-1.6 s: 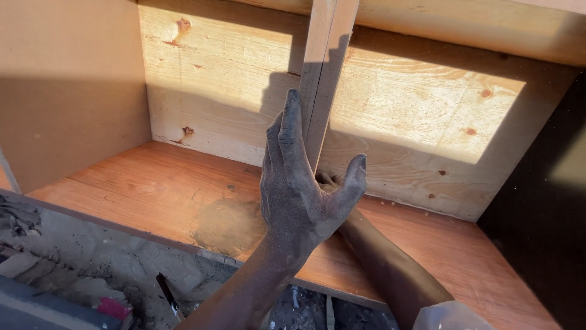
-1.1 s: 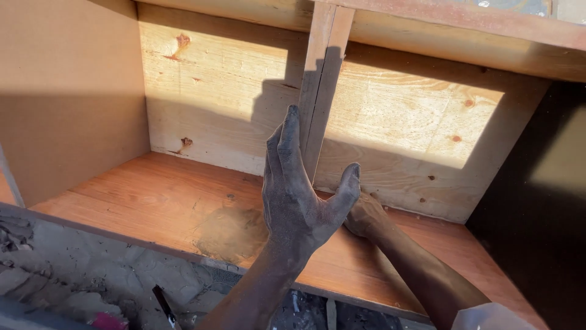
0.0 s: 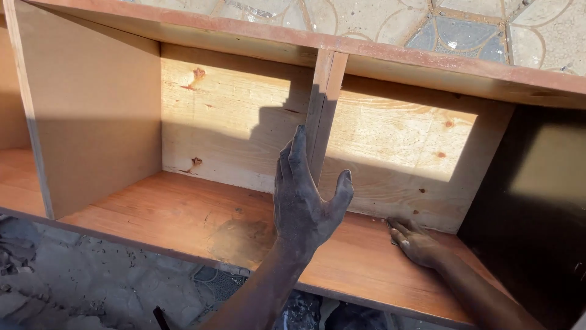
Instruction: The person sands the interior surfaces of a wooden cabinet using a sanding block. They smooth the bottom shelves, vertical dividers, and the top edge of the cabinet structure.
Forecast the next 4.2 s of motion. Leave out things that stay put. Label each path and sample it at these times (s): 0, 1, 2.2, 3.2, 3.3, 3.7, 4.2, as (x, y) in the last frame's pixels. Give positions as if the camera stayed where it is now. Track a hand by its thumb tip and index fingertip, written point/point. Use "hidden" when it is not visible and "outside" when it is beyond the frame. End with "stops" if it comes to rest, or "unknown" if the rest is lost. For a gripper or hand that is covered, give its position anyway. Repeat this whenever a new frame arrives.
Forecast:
right hand: (391, 229)/(389, 219) (338, 223)/(330, 222) (314, 249)/(307, 247) (311, 240)/(304, 237) (314, 258)/(296, 250) (323, 235)/(316, 229) (325, 241)/(317, 243)

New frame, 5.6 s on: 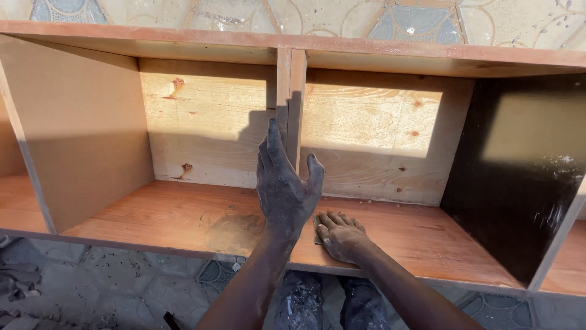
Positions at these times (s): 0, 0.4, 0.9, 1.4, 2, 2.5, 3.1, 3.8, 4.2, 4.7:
dark square sanding block: (320, 233) (323, 231) (326, 229) (392, 231) (350, 283) (269, 181) (283, 96) (294, 195) (290, 236) (290, 205)
left hand: (309, 159)/(271, 120) (311, 157)/(269, 119) (305, 160)/(264, 123) (310, 158)/(267, 126) (325, 329)/(308, 255) (247, 189)/(237, 148) (291, 137)/(312, 127) (289, 216)/(308, 202) (287, 261)/(308, 240) (304, 230)/(300, 199)
right hand: (317, 224)/(319, 215) (296, 216)/(301, 205) (322, 223)/(321, 214) (391, 228)/(398, 216) (338, 293)/(335, 242) (303, 211)/(315, 183) (331, 224)/(323, 207) (348, 192)/(338, 170) (344, 115)/(337, 88) (320, 2)/(321, 17)

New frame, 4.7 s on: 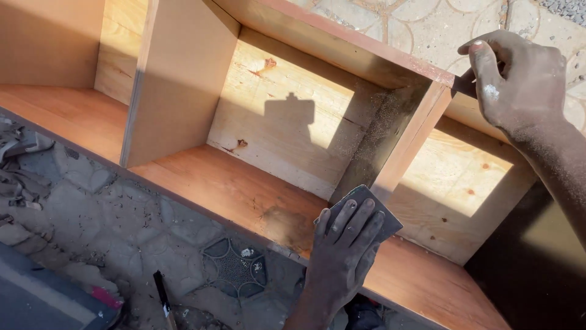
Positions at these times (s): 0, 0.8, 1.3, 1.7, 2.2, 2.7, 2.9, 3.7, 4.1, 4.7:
dark square sanding block: (368, 218) (379, 166) (364, 198) (366, 185) (379, 175) (399, 148) (391, 162) (400, 151) (400, 144) (384, 168)
left hand: (375, 246)/(382, 216) (402, 159)/(348, 124) (382, 181)/(349, 159) (382, 179)/(334, 143) (392, 192)/(365, 147) (415, 132)/(377, 113) (401, 148)/(367, 130) (415, 137)/(381, 114) (392, 132)/(371, 107) (397, 153)/(363, 135)
right hand: (481, 44)/(464, 55) (442, 53)/(450, 82) (442, 54)/(450, 90) (446, 54)/(449, 92) (456, 47)/(456, 87) (452, 50)/(456, 85) (455, 44)/(460, 84) (457, 44)/(453, 87) (463, 37)/(448, 82) (460, 43)/(453, 86)

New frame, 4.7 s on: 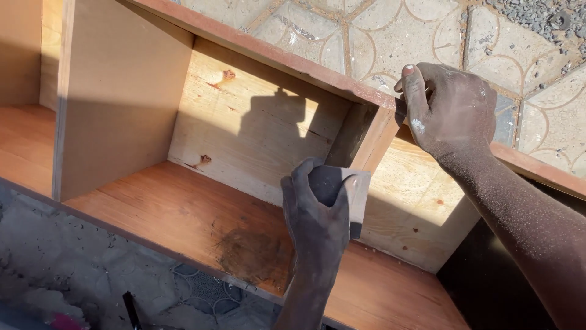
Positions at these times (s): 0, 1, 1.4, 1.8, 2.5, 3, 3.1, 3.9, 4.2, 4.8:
dark square sanding block: (339, 196) (363, 153) (379, 144) (360, 190) (262, 285) (344, 201) (341, 166) (288, 266) (297, 291) (424, 118)
left hand: (352, 181)/(317, 161) (345, 136)/(351, 131) (368, 166)/(357, 132) (358, 174)/(340, 157) (265, 279)/(251, 241) (361, 235)/(376, 211) (362, 221)/(382, 189) (280, 301)/(322, 294) outside/(327, 310) (422, 160)/(435, 137)
right hand: (410, 67)/(408, 110) (408, 65)/(404, 102) (400, 77)/(378, 89) (392, 82)/(414, 118) (302, 253)/(292, 226) outside/(297, 298) outside/(318, 306) (348, 329)/(341, 292) outside/(363, 299) outside

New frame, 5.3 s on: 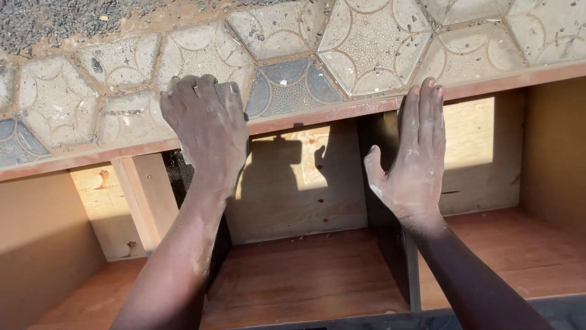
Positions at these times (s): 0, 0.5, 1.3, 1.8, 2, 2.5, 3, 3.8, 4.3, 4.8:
dark square sanding block: (212, 119) (167, 141) (291, 115) (185, 126) (278, 120) (298, 107) (363, 112) (407, 147) (405, 136) (410, 128)
left hand: (230, 88)/(209, 78) (178, 117)/(183, 130) (318, 101)/(293, 64) (201, 99)/(179, 101) (315, 91)/(295, 89) (328, 101)/(298, 31) (379, 105)/(368, 62) (425, 135)/(392, 120) (408, 121)/(388, 100) (429, 105)/(402, 95)
right hand: (375, 143)/(415, 91) (412, 131)/(430, 89) (417, 130)/(437, 91) (416, 128)/(437, 89) (419, 123)/(425, 99) (413, 132)/(438, 110) (466, 123)/(455, 98) (489, 110)/(479, 80) (423, 39)/(431, 60) (437, 96)/(435, 58)

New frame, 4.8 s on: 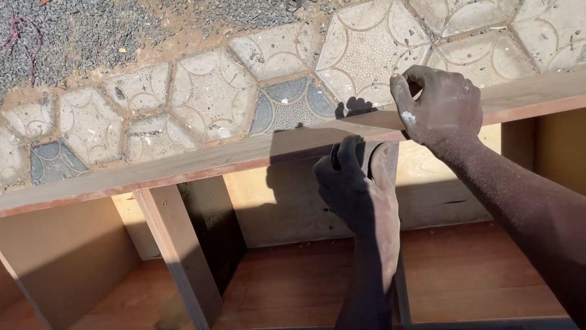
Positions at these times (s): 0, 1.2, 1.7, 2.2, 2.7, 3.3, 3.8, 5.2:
dark square sanding block: (374, 162) (251, 297) (269, 320) (272, 313) (338, 317) (275, 296) (312, 328) outside
left hand: (391, 141)/(365, 133) (251, 283)/(251, 270) outside/(288, 302) (288, 329)/(284, 292) outside/(333, 291) (294, 295)/(290, 302) outside/(315, 308) outside
right hand: (423, 113)/(419, 77) (334, 227)/(332, 202) (356, 282)/(353, 278) (350, 275)/(351, 274) (354, 279)/(350, 276) (352, 281)/(350, 278) (355, 278)/(352, 277) (255, 298)/(270, 274)

